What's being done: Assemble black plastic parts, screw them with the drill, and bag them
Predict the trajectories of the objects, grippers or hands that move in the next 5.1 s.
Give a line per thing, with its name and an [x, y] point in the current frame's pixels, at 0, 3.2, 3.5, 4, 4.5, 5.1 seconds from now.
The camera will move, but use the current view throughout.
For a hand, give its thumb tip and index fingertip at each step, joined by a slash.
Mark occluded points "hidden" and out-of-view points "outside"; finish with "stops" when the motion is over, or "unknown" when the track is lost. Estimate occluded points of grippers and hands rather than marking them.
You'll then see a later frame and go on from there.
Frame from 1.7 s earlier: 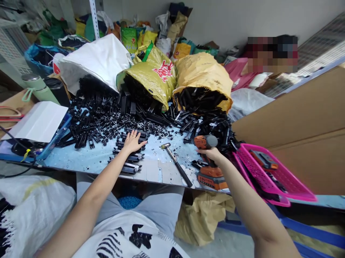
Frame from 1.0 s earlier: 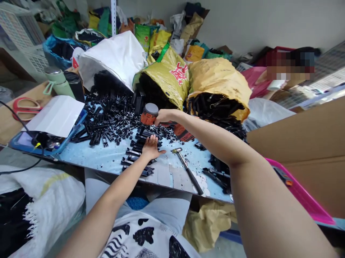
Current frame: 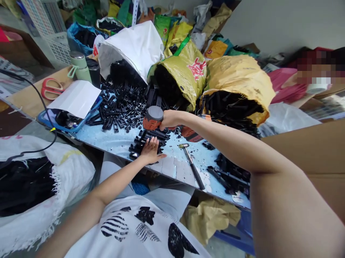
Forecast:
orange and grey cordless drill: [168, 123] [196, 137] [194, 142] [192, 155] [215, 174] [247, 178]
left hand: [167, 154]/[159, 140] [154, 163]/[154, 147] [153, 163]/[153, 147] [152, 163]/[153, 149] [153, 161]/[155, 147] [153, 160]/[153, 151]
right hand: [161, 131]/[163, 129] [182, 144]/[180, 141] [183, 149]/[181, 146] [179, 160]/[178, 155] [202, 173]/[198, 162] [229, 165]/[234, 165]

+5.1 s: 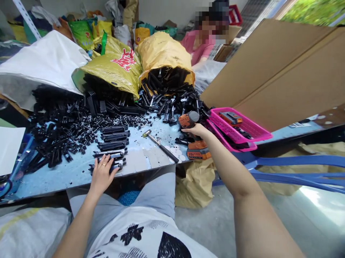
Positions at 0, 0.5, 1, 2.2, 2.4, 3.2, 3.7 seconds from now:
orange and grey cordless drill: [194, 136] [184, 141] stops
bunch of assembled black plastic parts: [112, 148] [112, 148] [112, 152] [112, 184] [69, 207] outside outside
left hand: [117, 168]/[114, 159] [97, 173]/[95, 170] [98, 173]/[93, 168] [92, 192]/[96, 185] [20, 242]/[45, 218] unknown
right hand: [183, 131]/[187, 129] [154, 131]/[154, 127] [118, 130]/[115, 129] [100, 182]/[99, 171] [38, 219]/[47, 197] outside [135, 169]/[135, 166]

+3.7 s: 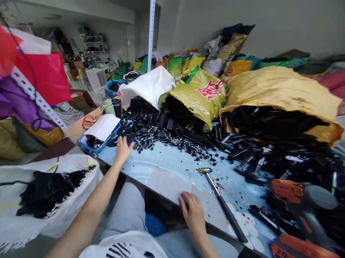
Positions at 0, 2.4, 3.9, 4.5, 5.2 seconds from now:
black plastic housing: hidden hidden [197, 198] [183, 191] [174, 177]
small black plastic clip: hidden [156, 173] [168, 189] [174, 180] [168, 172]
left hand: [132, 146]/[125, 139] [162, 174]/[160, 167] [172, 211]/[171, 183] [175, 182]/[176, 173] [168, 175]/[168, 167]

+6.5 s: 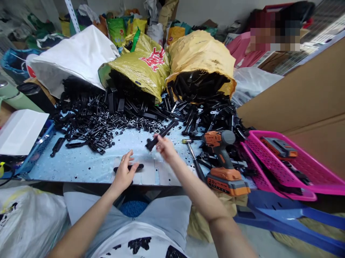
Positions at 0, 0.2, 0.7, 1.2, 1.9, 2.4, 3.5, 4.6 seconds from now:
black plastic housing: [129, 168] [125, 170] [128, 169] [126, 170] [133, 168] [132, 166] [133, 166] [158, 233]
small black plastic clip: [131, 182] [130, 182] hidden hidden [129, 179] [127, 175] [127, 175] [150, 237]
long black plastic lever: [161, 135] [148, 157] [149, 177] [146, 177] [147, 172] [156, 169] [145, 172] [168, 229]
left hand: [136, 162]/[134, 152] [134, 156]/[135, 154] [142, 171]/[141, 162] [145, 184]/[141, 167] [141, 161]/[139, 152] [123, 146]/[122, 144] [123, 168]/[125, 162] [138, 222]/[149, 216]
right hand: [157, 135]/[155, 135] [141, 168]/[138, 166] [154, 179]/[154, 174] [150, 179]/[154, 174] [152, 172]/[154, 167] [155, 135]/[154, 134] [148, 164]/[145, 163] [183, 232]/[162, 211]

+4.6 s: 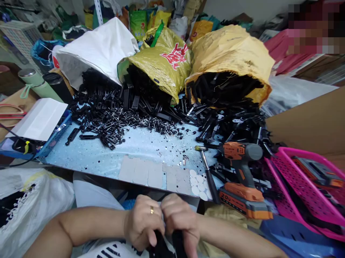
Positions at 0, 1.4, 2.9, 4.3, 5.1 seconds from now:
black plastic housing: [168, 247] [149, 137] stops
long black plastic lever: [179, 245] [149, 133] stops
black plastic housing: hidden [162, 122] [159, 170] [151, 171] [139, 170]
small black plastic clip: hidden hidden [148, 163] [142, 180] hidden
left hand: [150, 233]/[159, 226] [99, 138]/[99, 131] [144, 166]/[149, 157] [145, 171]/[153, 166] [150, 172]/[152, 167]
right hand: [197, 254]/[172, 222] [163, 127]/[165, 122] [155, 164]/[150, 149] unknown

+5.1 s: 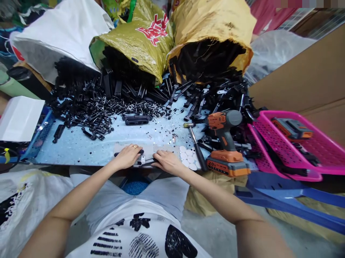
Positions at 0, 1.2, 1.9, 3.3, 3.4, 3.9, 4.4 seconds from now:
small black-handled hammer: [196, 145] [196, 145] [196, 145] [163, 151] [153, 163] [182, 144] [182, 144]
black plastic housing: [129, 153] [125, 152] [131, 151] [123, 149] [123, 149] [128, 153] [121, 155]
long black plastic lever: [148, 163] [143, 158] [145, 156] [154, 151] [154, 151] [142, 156] [140, 155]
left hand: [140, 154]/[143, 149] [142, 163]/[138, 146] [141, 161]/[140, 147] [166, 170]/[160, 148] [166, 170]/[160, 149] [134, 153]/[130, 152] [138, 159]/[134, 149]
right hand: [152, 164]/[156, 159] [147, 159]/[151, 155] [146, 158]/[152, 154] [166, 166]/[162, 172] [158, 164]/[159, 172] [148, 156]/[150, 148] [145, 155]/[148, 151]

